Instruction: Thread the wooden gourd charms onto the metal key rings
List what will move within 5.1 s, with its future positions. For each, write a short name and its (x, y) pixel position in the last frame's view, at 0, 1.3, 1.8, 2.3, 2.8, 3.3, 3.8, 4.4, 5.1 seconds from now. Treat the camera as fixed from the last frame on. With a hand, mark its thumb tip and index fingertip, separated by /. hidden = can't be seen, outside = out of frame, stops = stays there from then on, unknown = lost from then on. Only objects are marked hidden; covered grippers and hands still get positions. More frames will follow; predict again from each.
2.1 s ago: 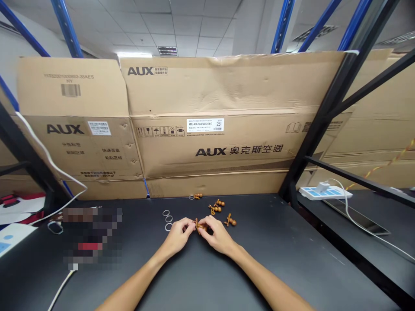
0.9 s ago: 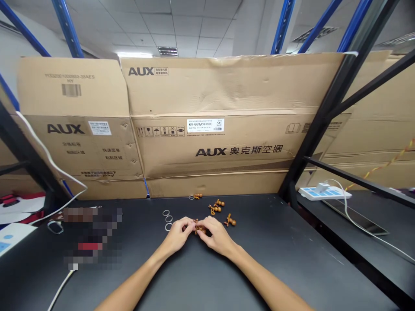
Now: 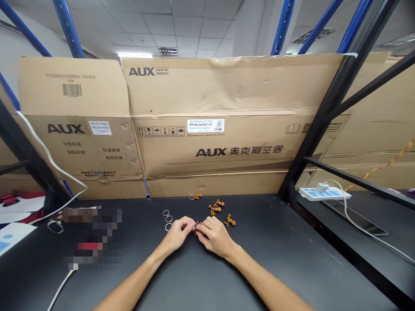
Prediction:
wooden gourd charm: (199, 228) (202, 227) (202, 225) (203, 225) (202, 226) (199, 222) (196, 203) stops
wooden gourd charm: (216, 209) (216, 209) (216, 209) (216, 209) (216, 209) (216, 209) (216, 209) (216, 209) (201, 218)
metal key ring: (195, 225) (195, 226) (195, 225) (196, 226) (196, 226) (192, 222) (190, 202) stops
metal key ring: (169, 227) (169, 227) (169, 227) (169, 227) (169, 227) (169, 227) (169, 227) (169, 227) (194, 226)
left hand: (195, 221)/(195, 230) (198, 228)/(195, 239) (197, 229)/(197, 237) (199, 231)/(197, 239) (198, 230)/(198, 240) (195, 230)/(194, 230) (193, 230)/(196, 221) stops
right hand: (198, 232)/(194, 231) (201, 228)/(199, 226) (202, 227)/(201, 227) (203, 226)/(202, 226) (203, 226)/(202, 227) (200, 231)/(200, 228) (200, 232)/(197, 218) (201, 230)/(199, 218) (208, 223)/(199, 217)

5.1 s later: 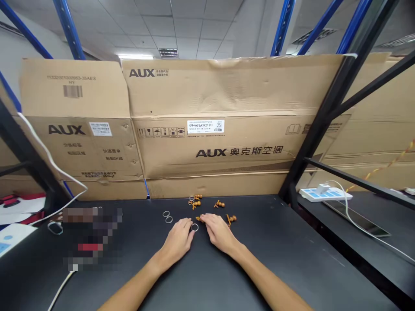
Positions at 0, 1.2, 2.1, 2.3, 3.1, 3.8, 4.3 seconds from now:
wooden gourd charm: (201, 219) (202, 226) (203, 224) (204, 224) (200, 226) stops
left hand: (193, 230)/(196, 223) (192, 224)/(196, 229) (196, 225)/(196, 230) (196, 225)/(197, 231) (196, 226)/(196, 236) (195, 223)/(195, 234) (196, 228)/(196, 238)
right hand: (208, 224)/(199, 218) (204, 226)/(202, 226) (205, 225)/(200, 220) (206, 225)/(201, 223) (202, 227)/(198, 227) (200, 232)/(200, 234) (204, 226)/(202, 226)

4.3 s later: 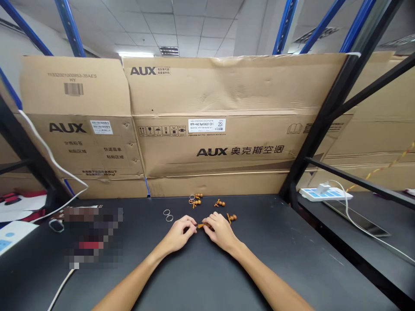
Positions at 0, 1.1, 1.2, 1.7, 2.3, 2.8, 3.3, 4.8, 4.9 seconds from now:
wooden gourd charm: (202, 225) (203, 227) (203, 226) (204, 226) (202, 228) (202, 203) stops
wooden gourd charm: (232, 218) (232, 218) (232, 218) (232, 218) (232, 218) (232, 218) (232, 218) (208, 228) (209, 229)
metal key ring: (195, 226) (197, 228) (196, 228) (196, 228) (198, 226) (197, 205) stops
metal key ring: (169, 218) (169, 218) (169, 218) (169, 218) (169, 218) (169, 218) (169, 218) (193, 226) (193, 226)
left hand: (196, 226)/(197, 236) (197, 229)/(195, 240) (197, 229)/(196, 238) (197, 230)/(197, 238) (198, 234)/(198, 234) (196, 232)/(195, 220) (195, 230)/(191, 218) (193, 228)/(195, 230) (193, 227)/(194, 230)
right hand: (205, 225)/(202, 224) (202, 228)/(202, 228) (203, 227)/(203, 227) (205, 225)/(204, 225) (201, 230)/(206, 233) (202, 229)/(202, 217) (209, 221)/(209, 213) (206, 231)/(204, 226) (208, 232)/(204, 227)

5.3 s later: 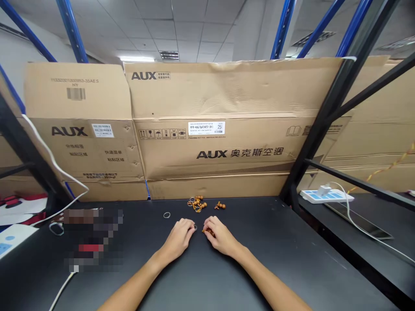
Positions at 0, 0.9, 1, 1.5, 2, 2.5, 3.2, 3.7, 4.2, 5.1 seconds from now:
wooden gourd charm: (208, 232) (204, 238) (204, 238) (204, 240) (205, 241) (205, 241) (205, 240) (203, 228) stops
left hand: (194, 228)/(196, 232) (201, 234)/(195, 241) (201, 234)/(195, 241) (202, 238)/(198, 243) (202, 240)/(199, 243) (202, 240)/(199, 244) (200, 235)/(196, 243) (198, 234)/(194, 240) stops
right hand: (207, 231)/(205, 233) (201, 232)/(201, 236) (201, 232)/(201, 236) (201, 231)/(201, 236) (200, 233)/(201, 237) (200, 233)/(200, 237) (202, 231)/(203, 236) (206, 230)/(203, 231) (205, 227)/(202, 229) (207, 225)/(204, 225)

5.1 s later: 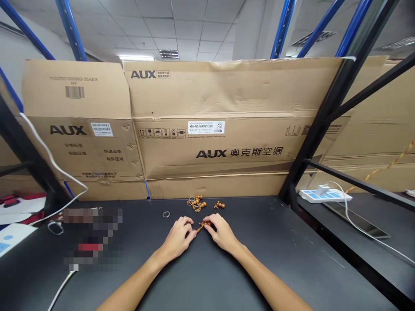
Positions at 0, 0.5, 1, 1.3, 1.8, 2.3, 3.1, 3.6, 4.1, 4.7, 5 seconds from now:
wooden gourd charm: (203, 225) (203, 215) (205, 208) stops
wooden gourd charm: (220, 206) (220, 206) (220, 206) (220, 206) (219, 205) (208, 223) (202, 228) stops
metal key ring: (196, 229) (196, 216) (197, 213) stops
metal key ring: (166, 214) (166, 214) (166, 214) (166, 214) (166, 214) (190, 224) (194, 226) (196, 230) stops
left hand: (195, 231)/(193, 237) (197, 234)/(197, 227) (192, 230)/(192, 219) (192, 230)/(192, 219) (188, 225)/(180, 214) (189, 228)/(195, 224) (192, 226)/(194, 231) (197, 229)/(195, 235) stops
right hand: (206, 224)/(203, 224) (204, 231)/(203, 225) (205, 229)/(206, 217) (205, 229)/(206, 217) (217, 215)/(218, 206) (212, 225)/(211, 226) (205, 232)/(203, 230) stops

